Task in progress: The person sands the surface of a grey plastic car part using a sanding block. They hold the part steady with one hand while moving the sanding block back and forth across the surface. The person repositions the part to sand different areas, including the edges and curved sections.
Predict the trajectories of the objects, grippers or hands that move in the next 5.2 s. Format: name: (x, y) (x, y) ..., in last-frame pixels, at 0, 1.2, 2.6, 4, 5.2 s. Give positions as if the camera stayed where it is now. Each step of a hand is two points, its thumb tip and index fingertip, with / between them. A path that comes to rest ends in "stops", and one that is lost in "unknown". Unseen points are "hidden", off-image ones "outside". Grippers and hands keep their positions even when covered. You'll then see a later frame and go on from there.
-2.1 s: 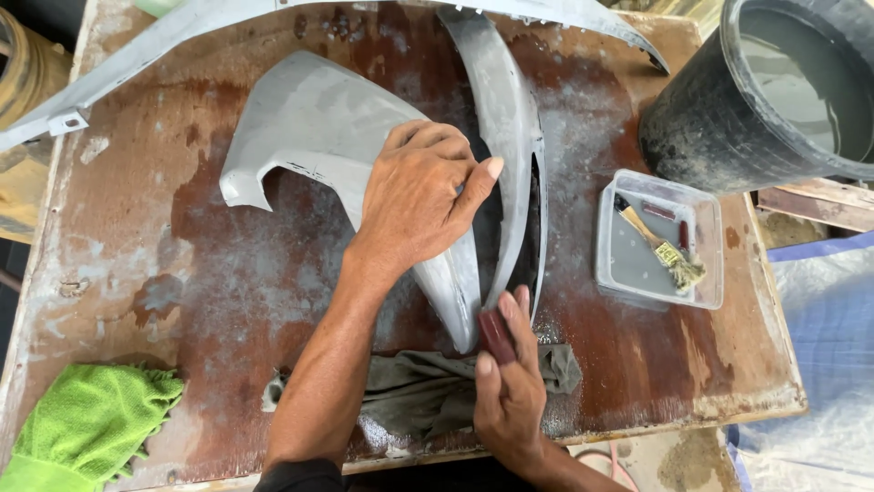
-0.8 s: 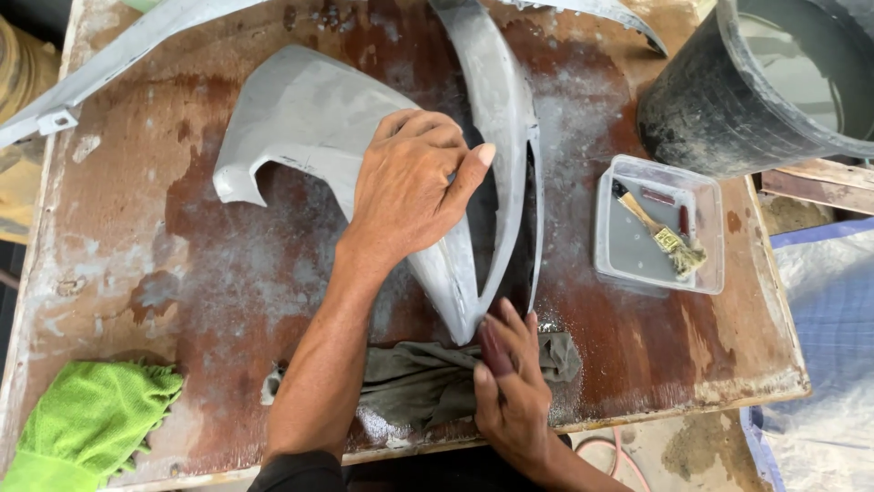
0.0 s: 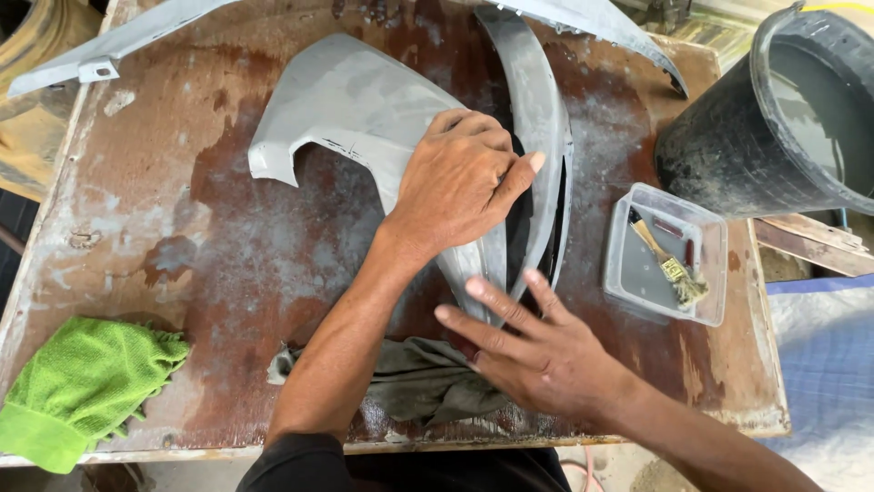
grey V-shaped plastic fairing panel: (548, 175) (553, 175) (568, 179) (593, 174) (594, 178)
dark red sanding block: (464, 344) (497, 350) (528, 297) (527, 302) (514, 308)
left hand: (540, 157)/(499, 194) (546, 162)/(505, 197) (546, 165)/(496, 205) (562, 160)/(512, 206) (567, 167)/(513, 211)
right hand: (483, 360)/(484, 362) (496, 364)/(483, 350) (530, 312)/(528, 310) (523, 316)/(511, 296) (509, 323)/(503, 310)

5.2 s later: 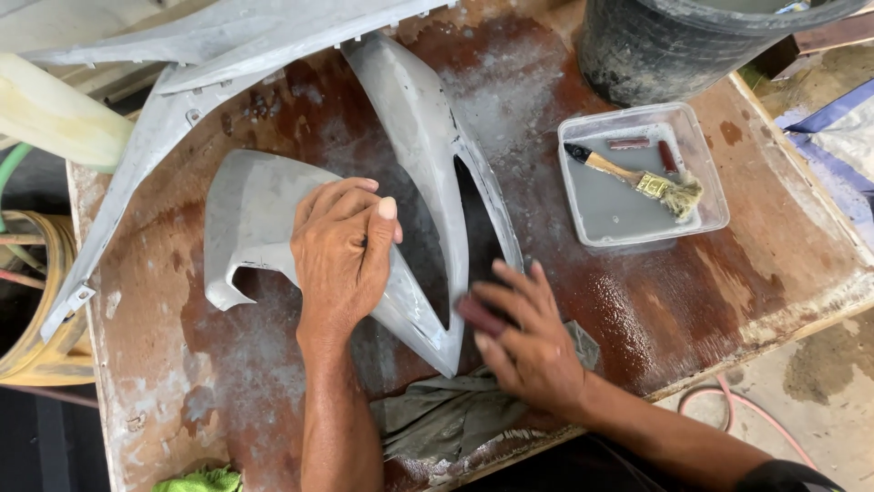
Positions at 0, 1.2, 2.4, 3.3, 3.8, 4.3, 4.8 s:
grey V-shaped plastic fairing panel: (442, 186) (442, 186) (432, 191) (427, 194) (426, 201) (424, 195) (422, 194)
dark red sanding block: (481, 316) (484, 236) (465, 218) (456, 218) (451, 232) (442, 211) (450, 234)
right hand: (481, 334)/(472, 323) (479, 257)/(467, 231) (471, 239)/(452, 220) (461, 239)/(451, 219) (458, 249)/(461, 235) (448, 225)/(462, 215) (457, 249)/(481, 244)

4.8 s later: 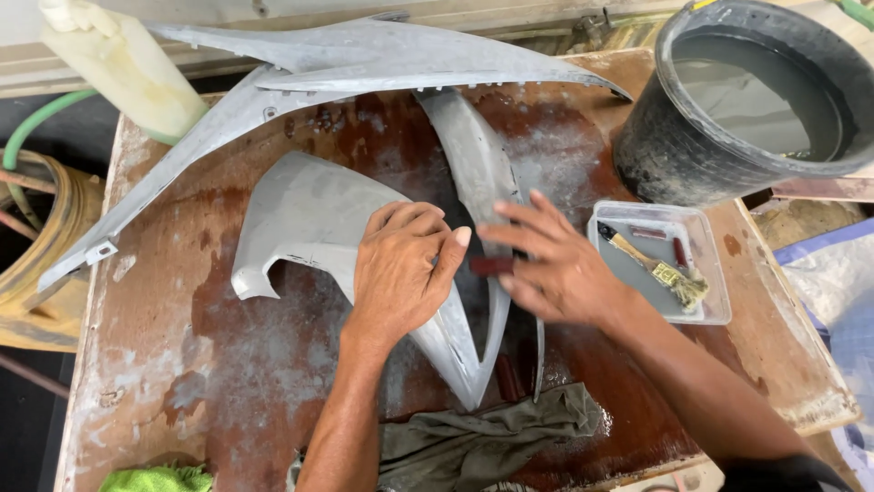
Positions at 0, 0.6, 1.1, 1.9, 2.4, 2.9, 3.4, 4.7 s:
dark red sanding block: (492, 265) (501, 298) (514, 330) (522, 280) (516, 314) (517, 316) (516, 296) (514, 326)
right hand: (500, 279)/(514, 281) (506, 312)/(502, 305) (508, 349)/(494, 325) (520, 302)/(506, 268) (511, 335)/(498, 300) (512, 337)/(497, 304) (514, 316)/(499, 287) (511, 345)/(495, 319)

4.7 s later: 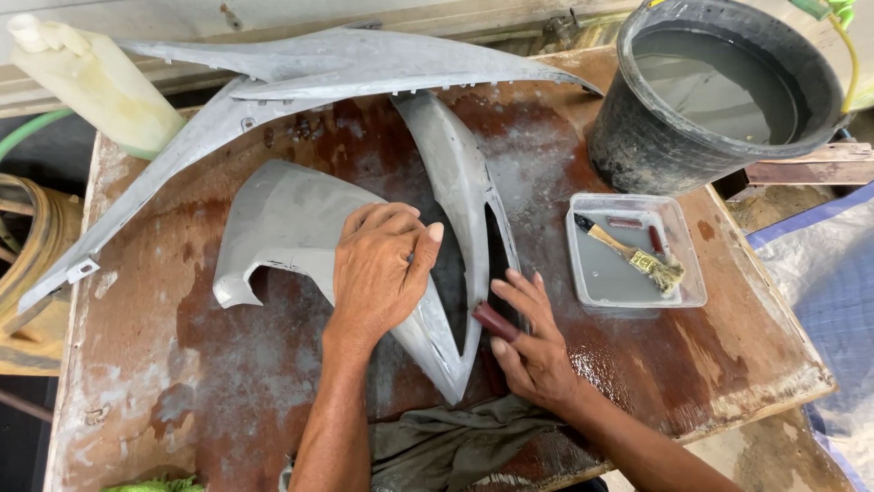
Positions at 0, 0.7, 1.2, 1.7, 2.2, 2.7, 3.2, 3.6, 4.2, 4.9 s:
dark red sanding block: (496, 323) (498, 258) (502, 258) (502, 244) (500, 211) (492, 198) (484, 206) (488, 236) (484, 227) (484, 223)
right hand: (494, 341)/(477, 317) (499, 276)/(483, 255) (502, 278)/(492, 290) (504, 263)/(487, 269) (494, 227)/(484, 241) (493, 216)/(481, 231) (483, 222)/(472, 223) (487, 251)/(472, 229) (486, 245)/(470, 220) (486, 243)/(470, 219)

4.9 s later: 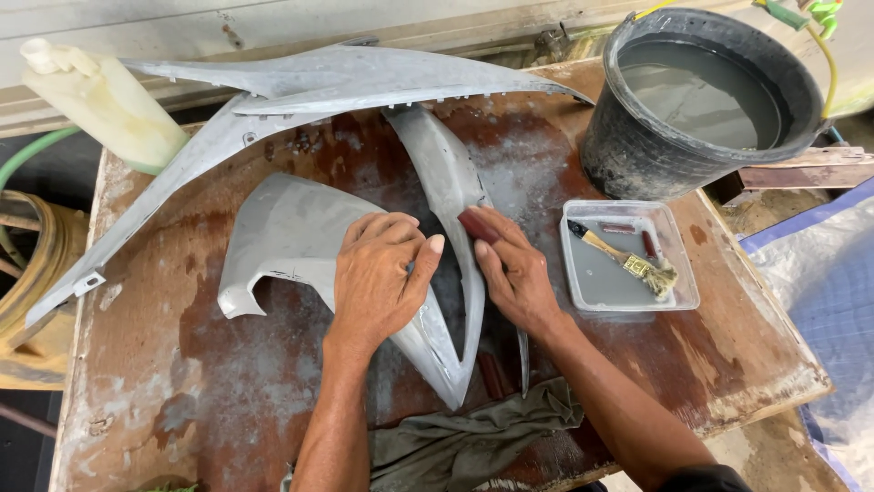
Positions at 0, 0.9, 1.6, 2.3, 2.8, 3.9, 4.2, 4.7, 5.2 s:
dark red sanding block: (478, 225) (485, 315) (494, 292) (495, 348) (496, 340) (490, 334) (482, 255) (475, 221) (490, 274)
right hand: (480, 245)/(464, 222) (487, 333)/(472, 314) (491, 313)/(479, 290) (490, 365)/(477, 338) (490, 359)/(477, 333) (484, 352)/(473, 328) (485, 270)/(473, 248) (479, 235)/(463, 218) (489, 291)/(475, 268)

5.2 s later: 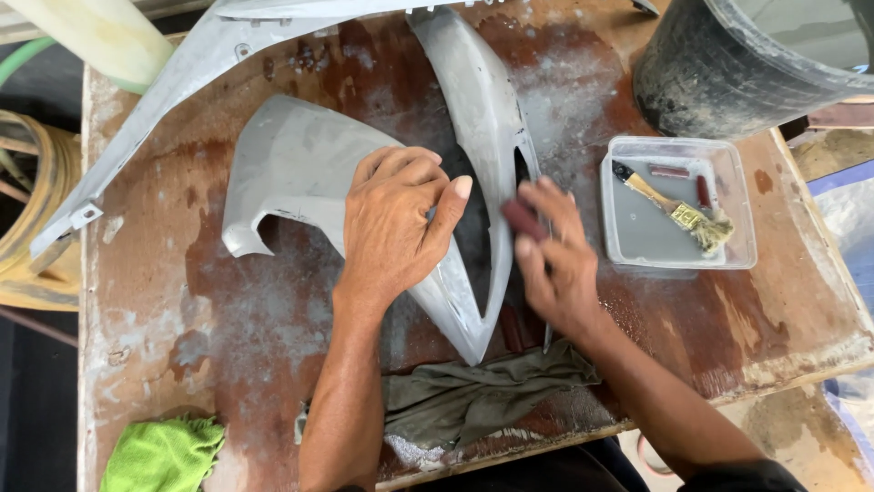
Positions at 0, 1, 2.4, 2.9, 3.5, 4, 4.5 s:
grey V-shaped plastic fairing panel: (500, 171) (503, 166) (510, 177) (497, 175) (509, 185) (496, 204) (480, 213)
dark red sanding block: (523, 220) (537, 268) (557, 173) (549, 154) (565, 163) (549, 213) (530, 258)
left hand: (467, 176)/(435, 226) (473, 176)/(441, 222) (459, 199)/(456, 189) (492, 299)/(371, 242) (469, 310)/(390, 233) (393, 319)/(364, 213) (341, 299)/(329, 203)
right hand: (521, 239)/(506, 211) (534, 283)/(516, 260) (549, 198)/(542, 171) (529, 207)/(542, 151) (549, 219)/(559, 177) (497, 264)/(555, 205) (482, 320)/(522, 249)

